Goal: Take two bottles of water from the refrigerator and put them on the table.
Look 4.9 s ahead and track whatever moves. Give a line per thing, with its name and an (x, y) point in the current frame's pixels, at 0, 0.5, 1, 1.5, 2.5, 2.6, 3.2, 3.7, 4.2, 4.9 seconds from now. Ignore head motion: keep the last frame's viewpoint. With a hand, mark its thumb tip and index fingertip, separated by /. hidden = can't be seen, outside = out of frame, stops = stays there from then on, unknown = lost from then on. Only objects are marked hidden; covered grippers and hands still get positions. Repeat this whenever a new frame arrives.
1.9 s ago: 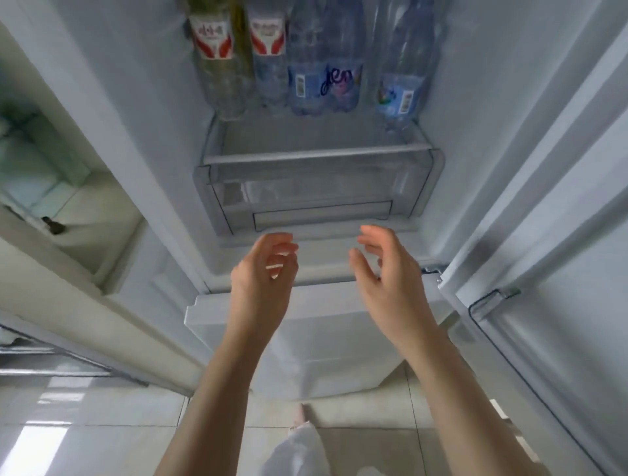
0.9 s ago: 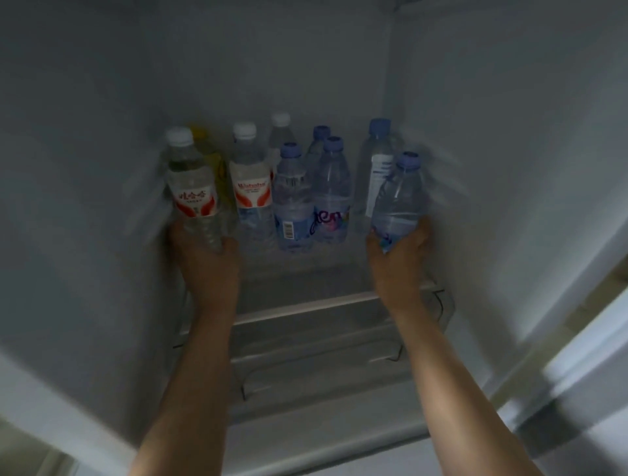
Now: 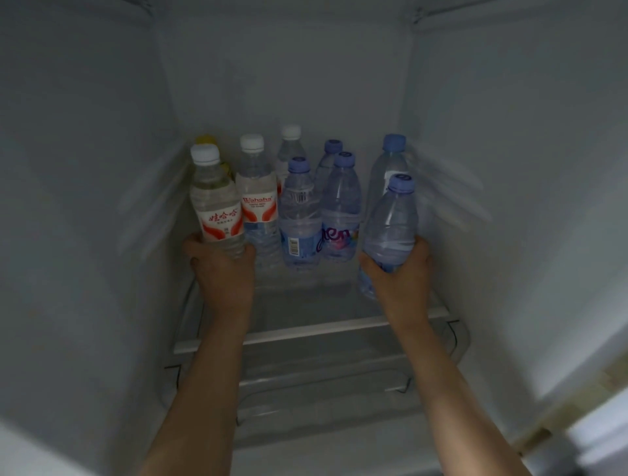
white-capped water bottle with red label: (220, 215) (248, 243) (261, 256) (256, 365) hidden hidden hidden hidden hidden outside
blue water bottle with colorful label: (390, 236) (378, 245) (372, 256) (380, 404) hidden hidden hidden hidden hidden hidden
left hand: (248, 244)/(203, 237) (283, 274)/(228, 260) (309, 290)/(254, 274) (304, 457)/(237, 440) unknown
right hand: (358, 253)/(395, 240) (350, 264)/(382, 243) (340, 278)/(375, 253) (330, 441)/(387, 410) unknown

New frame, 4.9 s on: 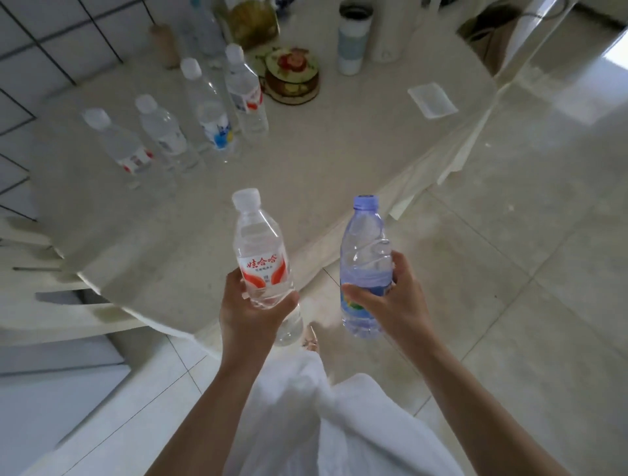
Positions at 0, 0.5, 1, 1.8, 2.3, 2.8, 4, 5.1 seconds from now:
white-capped water bottle with red label: (264, 265) (235, 145) (235, 77) (218, 88) (218, 91) (223, 101) (279, 131) hidden
blue water bottle with colorful label: (365, 268) (300, 139) (282, 66) (243, 64) (252, 94) (249, 90) (310, 122) hidden
left hand: (301, 295)/(261, 272) (277, 206)/(246, 197) (272, 147)/(240, 151) (258, 145)/(219, 144) (259, 149)/(223, 147) (260, 150)/(224, 148) (363, 327)/(355, 317) outside
right hand: (346, 290)/(370, 260) (299, 195)/(320, 166) (288, 138)/(294, 118) (261, 136)/(258, 109) (265, 145)/(273, 146) (272, 150)/(265, 116) (376, 281)/(354, 270) outside

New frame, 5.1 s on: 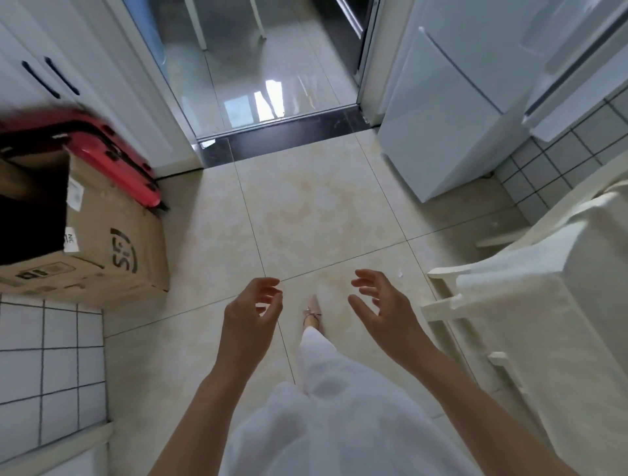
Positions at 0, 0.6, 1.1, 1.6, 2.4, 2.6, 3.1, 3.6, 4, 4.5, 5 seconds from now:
left hand: (277, 295)/(279, 284) (290, 130)/(293, 121) (303, 35)/(308, 27) outside outside outside outside outside outside outside outside
right hand: (350, 295)/(355, 271) (341, 129)/(346, 115) (343, 36)/(353, 30) outside outside outside outside outside outside outside outside

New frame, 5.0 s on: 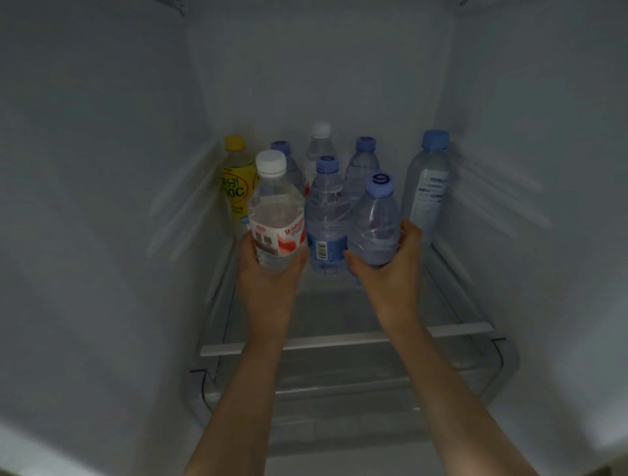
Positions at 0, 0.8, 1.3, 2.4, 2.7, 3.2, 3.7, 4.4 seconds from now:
white-capped water bottle with red label: (278, 224) (349, 277) outside hidden hidden hidden hidden hidden
blue water bottle with purple lettering: (374, 230) (464, 334) outside hidden hidden hidden hidden hidden
left hand: (306, 247)/(268, 227) (373, 336)/(339, 281) outside unknown
right hand: (344, 252)/(385, 224) (407, 368)/(486, 333) outside unknown

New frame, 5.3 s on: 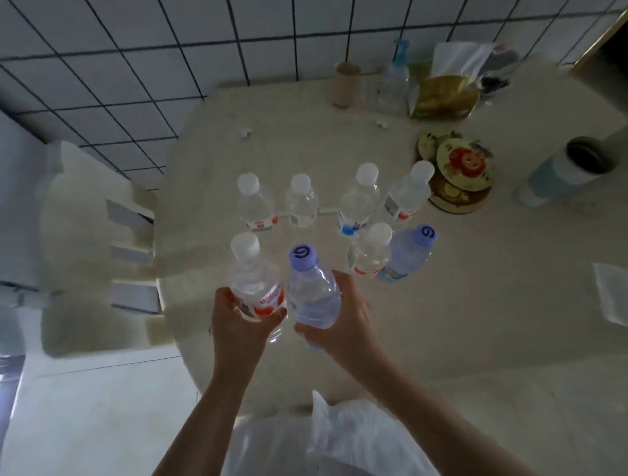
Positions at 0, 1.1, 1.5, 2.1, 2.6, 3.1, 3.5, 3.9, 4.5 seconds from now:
white-capped water bottle with red label: (257, 287) (254, 249) (262, 249) (264, 246) (264, 246) (264, 246) (264, 246) hidden hidden
blue water bottle with purple lettering: (313, 292) (313, 252) (314, 256) (311, 245) (311, 245) (311, 245) (311, 245) hidden hidden
left hand: (285, 313)/(247, 297) (275, 267)/(251, 238) (271, 277)/(262, 233) (265, 275)/(248, 249) (267, 385)/(261, 368) outside outside outside outside
right hand: (297, 327)/(302, 306) (298, 256)/(306, 231) (298, 260)/(305, 251) (294, 270)/(314, 248) (334, 364)/(339, 339) outside outside outside outside

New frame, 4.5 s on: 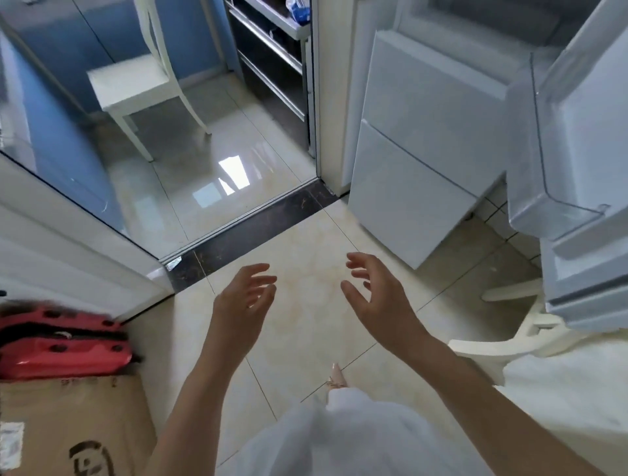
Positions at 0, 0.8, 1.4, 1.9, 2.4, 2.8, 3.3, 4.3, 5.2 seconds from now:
blue water bottle with barcode label: hidden hidden outside outside outside outside outside outside (375, 80)
tall blue-capped bottle with white label: hidden hidden outside outside outside outside outside outside (374, 100)
left hand: (270, 288)/(269, 270) (318, 80)/(325, 73) outside outside outside outside outside outside (364, 79)/(386, 60)
right hand: (343, 280)/(346, 254) (352, 95)/(361, 90) outside outside outside outside outside outside (364, 88)/(385, 105)

